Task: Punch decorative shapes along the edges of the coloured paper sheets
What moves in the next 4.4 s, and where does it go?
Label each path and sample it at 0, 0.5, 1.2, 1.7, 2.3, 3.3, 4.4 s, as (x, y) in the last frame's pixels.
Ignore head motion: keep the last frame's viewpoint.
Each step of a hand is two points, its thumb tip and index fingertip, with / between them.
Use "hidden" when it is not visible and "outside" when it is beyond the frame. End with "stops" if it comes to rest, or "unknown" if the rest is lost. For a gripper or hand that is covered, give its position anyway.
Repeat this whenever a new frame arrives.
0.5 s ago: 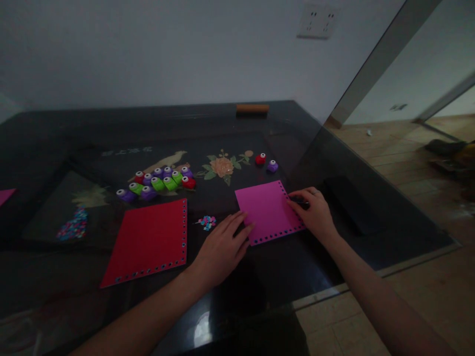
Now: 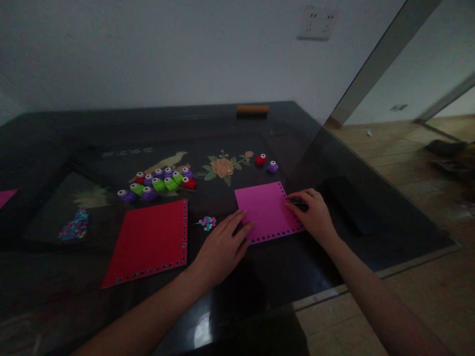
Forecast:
left hand: (246, 240)/(255, 225) (249, 244)/(257, 228) (248, 243)/(257, 229) (248, 243)/(257, 229) (242, 244)/(255, 225) (193, 214)/(204, 201) (149, 231)/(151, 206)
right hand: (287, 202)/(288, 198) (293, 210)/(291, 201) (309, 232)/(296, 226) (309, 232)/(295, 227) (308, 227)/(302, 217) (305, 216)/(299, 205) (179, 217)/(180, 201)

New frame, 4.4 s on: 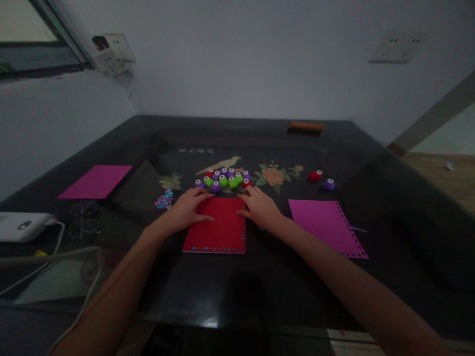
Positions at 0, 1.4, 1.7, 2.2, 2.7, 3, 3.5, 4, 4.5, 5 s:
red paper sheet with punched edges: (217, 224) (217, 222) (220, 216) (232, 202) (242, 199) (245, 203) (222, 175) (183, 159) (186, 158) (190, 160)
left hand: (214, 217)/(216, 197) (207, 200)/(207, 187) (206, 191)/(204, 184) (215, 198)/(217, 204) (228, 218)/(221, 228) (234, 230)/(229, 233) (222, 204)/(216, 211) (199, 180)/(198, 184) (202, 182)/(200, 187) (203, 184)/(203, 190)
right hand: (237, 212)/(239, 198) (236, 205)/(244, 208) (238, 199)/(248, 206) (250, 183)/(254, 189) (258, 176)/(259, 181) (257, 176)/(259, 183) (265, 163)/(261, 181) (252, 180)/(252, 186) (228, 185)/(233, 175) (235, 188)/(238, 180)

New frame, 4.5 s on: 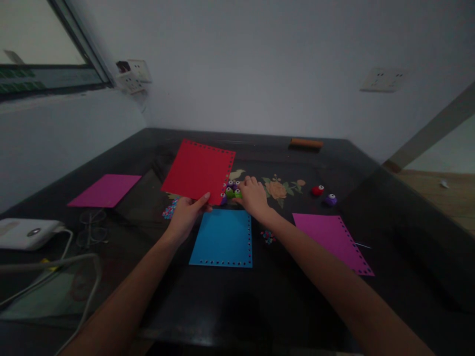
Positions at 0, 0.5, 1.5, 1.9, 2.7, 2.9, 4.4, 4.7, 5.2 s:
red paper sheet with punched edges: (200, 172) (202, 173) (249, 190) (254, 195) (256, 194) (256, 194) (259, 199) stops
green craft punch: (238, 195) (244, 196) (289, 226) (284, 232) (283, 233) (283, 233) (280, 237) stops
left hand: (212, 195)/(209, 199) (212, 197)/(211, 202) (254, 215)/(253, 227) (262, 222)/(261, 230) (264, 223)/(262, 230) (264, 224)/(262, 231) (267, 230)/(265, 228) stops
right hand: (234, 198)/(239, 188) (242, 201)/(244, 193) (290, 227)/(283, 219) (284, 235)/(279, 229) (281, 236)/(277, 230) (282, 236)/(277, 230) (275, 243)/(274, 235) stops

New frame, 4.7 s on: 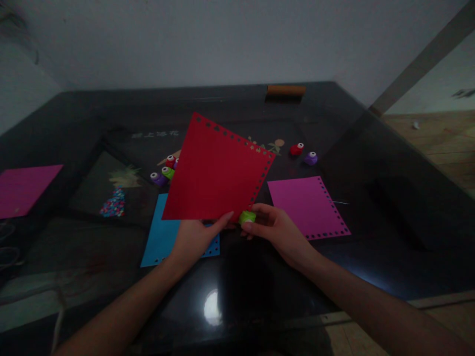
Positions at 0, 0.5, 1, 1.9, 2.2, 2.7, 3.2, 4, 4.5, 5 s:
red paper sheet with punched edges: (217, 174) (219, 175) (220, 175) (218, 176) (219, 177) (218, 177) (217, 178) (210, 175) (206, 172) (196, 168)
green craft punch: (247, 218) (248, 220) (248, 221) (249, 220) (249, 221) (249, 221) (250, 219) (246, 214) (247, 213) (250, 207)
right hand: (240, 227)/(242, 215) (239, 227)/(241, 217) (238, 228)/(239, 217) (240, 230)/(243, 217) (240, 228)/(243, 217) (241, 228)/(243, 218) (241, 226)/(243, 215) (236, 226)/(239, 210) (238, 226)/(239, 205) (248, 207)/(241, 199)

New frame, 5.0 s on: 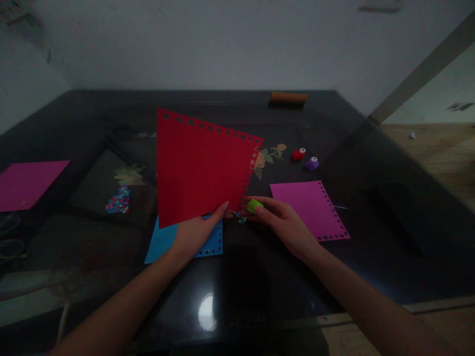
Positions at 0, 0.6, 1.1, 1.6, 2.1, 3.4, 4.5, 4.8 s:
red paper sheet with punched edges: (203, 167) (207, 165) (207, 166) (209, 166) (207, 164) (226, 175) (236, 178) (242, 177)
green craft punch: (255, 207) (258, 204) (259, 205) (262, 206) (266, 205) (302, 160) stops
left hand: (226, 202)/(226, 208) (225, 202)/(225, 209) (226, 202)/(226, 207) (224, 200)/(225, 213) (220, 197)/(223, 213) (232, 207)/(228, 220) (232, 206)/(230, 216) (230, 204)/(229, 213)
right hand: (253, 207)/(246, 199) (263, 198)/(253, 204) (263, 199)/(253, 202) (257, 212)/(255, 197) (259, 217)/(259, 196) (301, 162)/(298, 156) (304, 160)/(303, 152) (328, 156)/(325, 152)

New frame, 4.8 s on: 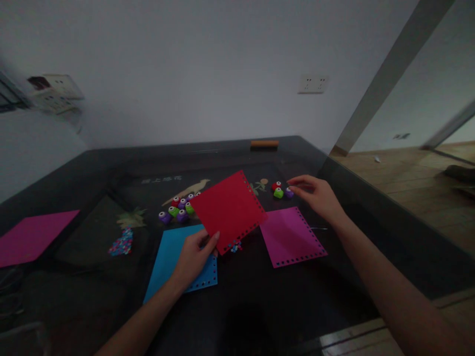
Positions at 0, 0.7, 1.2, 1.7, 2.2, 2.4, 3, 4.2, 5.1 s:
red paper sheet with punched edges: (229, 211) (252, 233) (254, 234) (271, 225) (291, 225) (292, 227) (291, 232) (288, 235) (285, 236)
left hand: (220, 233)/(221, 243) (235, 247)/(229, 263) (236, 249)/(233, 263) (234, 248)/(235, 252) (266, 252)/(274, 245) (263, 253)/(273, 243) (262, 260)/(275, 247) (260, 261)/(275, 248) (276, 281)/(292, 268)
right hand: (289, 189)/(287, 186) (270, 229)/(265, 221) (272, 225)/(270, 220) (287, 216)/(286, 209) (305, 221)/(297, 207) (306, 221)/(299, 209) (301, 225)/(296, 214) (304, 218)/(305, 211) (278, 213)/(276, 212)

